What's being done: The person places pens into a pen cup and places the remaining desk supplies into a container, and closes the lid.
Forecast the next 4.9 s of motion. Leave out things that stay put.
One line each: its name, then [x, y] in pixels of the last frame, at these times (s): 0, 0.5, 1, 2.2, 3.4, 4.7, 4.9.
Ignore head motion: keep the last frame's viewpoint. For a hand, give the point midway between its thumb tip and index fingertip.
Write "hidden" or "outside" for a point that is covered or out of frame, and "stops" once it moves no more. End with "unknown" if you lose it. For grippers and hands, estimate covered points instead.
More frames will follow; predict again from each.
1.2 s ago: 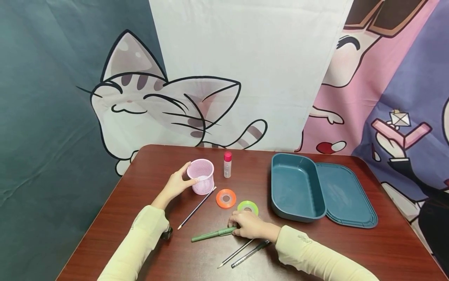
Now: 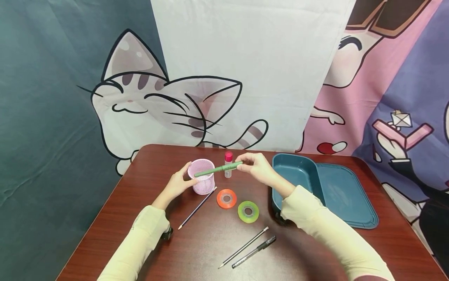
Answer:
green pen: [218, 169] [213, 164] [208, 171] [204, 169] stops
blue pencil: [198, 208] [198, 208] [198, 208] [198, 208] [196, 206] [199, 202] [205, 200]
right hand: [236, 166] [226, 159] [214, 163] [215, 183] [212, 199] [219, 195] [225, 193]

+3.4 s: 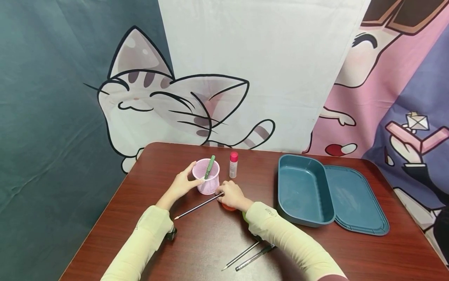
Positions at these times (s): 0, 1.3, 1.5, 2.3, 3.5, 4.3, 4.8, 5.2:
blue pencil: [200, 206] [203, 202] [209, 201] [228, 169] [219, 160] [218, 167] [214, 164] [214, 164]
right hand: [216, 199] [224, 196] [230, 194] [248, 156] [233, 146] [224, 152] [227, 153] [237, 159]

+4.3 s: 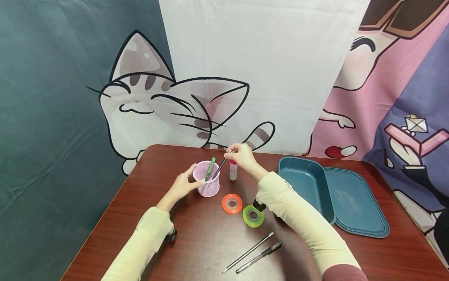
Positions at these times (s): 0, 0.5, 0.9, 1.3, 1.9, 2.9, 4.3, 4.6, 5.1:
clear pen with black cap: [259, 258] [259, 258] [259, 258] [259, 258] [259, 258] [258, 259] [246, 244] [242, 235] [238, 211]
right hand: [225, 155] [228, 155] [237, 162] [246, 175] [253, 213] [268, 250] [260, 237] [257, 233] [253, 209]

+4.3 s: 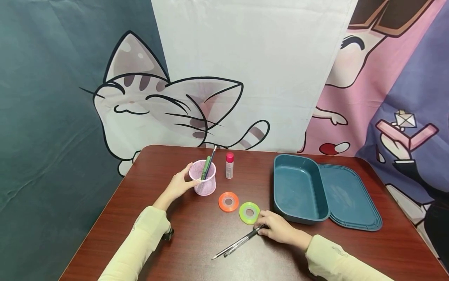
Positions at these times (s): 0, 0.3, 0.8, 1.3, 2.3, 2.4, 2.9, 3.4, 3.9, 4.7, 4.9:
clear pen with black cap: [243, 241] [239, 232] [235, 208] [228, 178] [214, 160] [213, 161] [209, 170] stops
right hand: [256, 234] [254, 230] [249, 206] [246, 177] [223, 154] [221, 155] [215, 160] [212, 163] [220, 163] [238, 193] [242, 201]

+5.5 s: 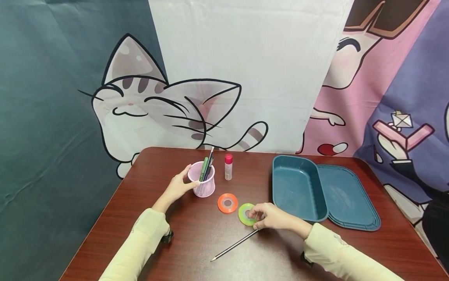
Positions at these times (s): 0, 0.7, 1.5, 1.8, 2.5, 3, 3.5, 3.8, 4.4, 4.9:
black and silver striped pencil: [237, 244] [237, 244] [235, 244] [233, 242] [230, 206] [231, 177] [226, 161] [222, 162] [217, 166] [214, 169]
right hand: [252, 225] [260, 234] [260, 234] [259, 231] [255, 196] [255, 168] [248, 153] [240, 150] [227, 149] [220, 152]

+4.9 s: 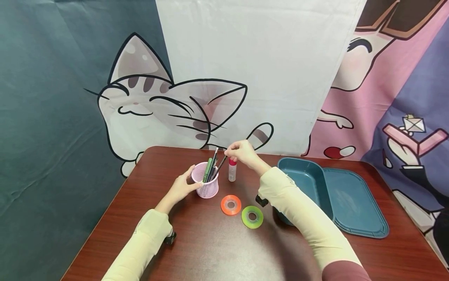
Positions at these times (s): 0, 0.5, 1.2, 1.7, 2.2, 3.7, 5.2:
left hand: [198, 174] [198, 175] [198, 175] [197, 175] [198, 174] [225, 199] [230, 207]
right hand: [225, 154] [221, 159] [239, 157] [259, 158] [283, 157] [329, 182] [328, 187]

